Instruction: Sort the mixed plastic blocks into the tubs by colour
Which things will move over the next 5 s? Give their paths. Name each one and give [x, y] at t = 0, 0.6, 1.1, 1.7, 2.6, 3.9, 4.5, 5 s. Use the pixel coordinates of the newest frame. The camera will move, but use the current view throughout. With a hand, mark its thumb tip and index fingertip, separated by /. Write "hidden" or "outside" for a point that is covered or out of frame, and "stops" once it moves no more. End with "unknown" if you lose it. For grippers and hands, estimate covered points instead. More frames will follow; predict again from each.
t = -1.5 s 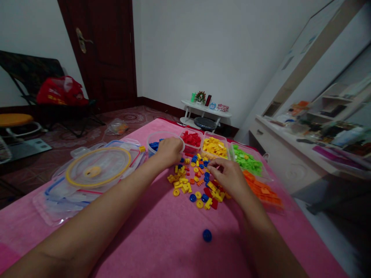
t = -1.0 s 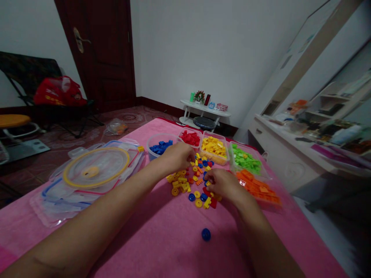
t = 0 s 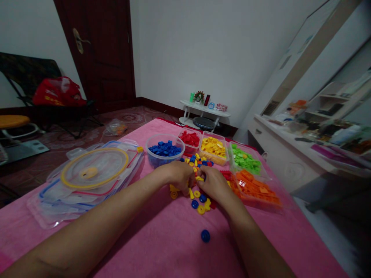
round blue plastic piece: [205, 236] [205, 236] [205, 236] [205, 236] [205, 236] [205, 236] [205, 236] [204, 226]
pile of mixed plastic blocks: [198, 185] [202, 182] [204, 185] [202, 181] hidden [196, 170] [202, 184] [206, 181]
left hand: [187, 194]/[190, 189] [205, 155]/[205, 150] [205, 162]/[212, 157] [200, 175]/[206, 170] [217, 189]/[224, 184] [235, 202]/[241, 202] [198, 166]/[203, 165] [196, 167]/[201, 168]
right hand: [202, 180]/[200, 178] [207, 163]/[209, 160] unknown

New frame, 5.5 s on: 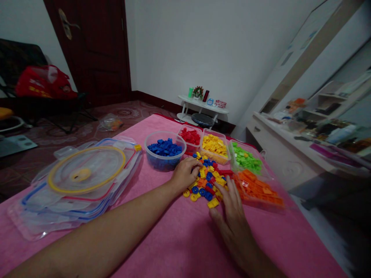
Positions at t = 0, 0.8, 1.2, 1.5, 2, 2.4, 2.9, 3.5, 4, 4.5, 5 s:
pile of mixed plastic blocks: [206, 182] [205, 182] [199, 183] [199, 185] [203, 186] stops
small bunch of yellow blocks: hidden hidden hidden hidden hidden hidden hidden [210, 194] [208, 173] [207, 166] [218, 145]
left hand: [197, 168]/[203, 168] [197, 169]/[202, 169] [196, 169]/[202, 169] [196, 169]/[202, 168] [195, 169]/[201, 168] [199, 174]/[203, 171] [198, 172]/[204, 170] [198, 169]/[205, 168] [202, 171]/[208, 165] [201, 171]/[208, 157] [199, 170]/[207, 159]
right hand: [213, 208]/[216, 185] [216, 181]/[220, 171] [207, 167]/[209, 160] [204, 169]/[203, 164] [214, 172]/[210, 167] [211, 175]/[208, 166] [215, 173]/[210, 167] [210, 196]/[213, 193] [205, 175]/[204, 168] [206, 169]/[205, 164] [213, 144]/[215, 141]

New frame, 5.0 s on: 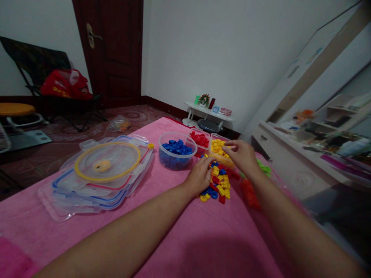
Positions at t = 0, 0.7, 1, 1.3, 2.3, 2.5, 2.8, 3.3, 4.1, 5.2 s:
pile of mixed plastic blocks: [217, 183] [217, 183] [217, 183] [218, 185] [220, 195] stops
left hand: [209, 171]/[218, 161] [205, 170]/[214, 164] [208, 172]/[215, 170] [211, 181]/[215, 179] [210, 171]/[215, 169] [213, 168]/[215, 168] [214, 161]/[216, 170] [218, 165]/[216, 173] [214, 165]/[212, 166] [219, 170]/[215, 167]
right hand: [223, 147]/[225, 144] [227, 172]/[221, 167] [225, 193]/[221, 187] [221, 189]/[218, 184] [219, 178]/[215, 174] [218, 175]/[213, 169] [217, 175]/[212, 170] [216, 174]/[213, 168] [218, 172]/[216, 171] [217, 174]/[214, 172]

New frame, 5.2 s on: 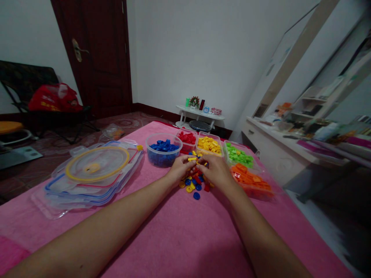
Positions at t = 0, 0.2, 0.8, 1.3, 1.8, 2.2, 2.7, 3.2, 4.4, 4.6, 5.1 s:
right hand: [200, 165]/[198, 164] [204, 172]/[203, 170] [208, 174]/[206, 173] [208, 171]/[205, 169] [208, 177]/[207, 175] [207, 178]/[205, 175] [203, 176]/[199, 172] [202, 175]/[197, 170] [200, 175]/[198, 170] stops

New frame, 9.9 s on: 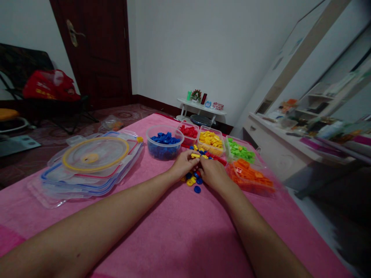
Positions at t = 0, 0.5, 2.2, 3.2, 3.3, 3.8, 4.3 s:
left hand: [202, 160]/[201, 156] [201, 160]/[201, 156] [198, 162]/[196, 164] [185, 181]/[191, 176] [183, 180]/[188, 178] [187, 174]/[191, 172] [201, 154]/[204, 152]
right hand: [201, 166]/[200, 163] [201, 166]/[200, 163] [210, 160]/[210, 158] [206, 158]/[205, 157] [206, 157]/[205, 155] [206, 155]/[206, 152] [211, 146]/[212, 146]

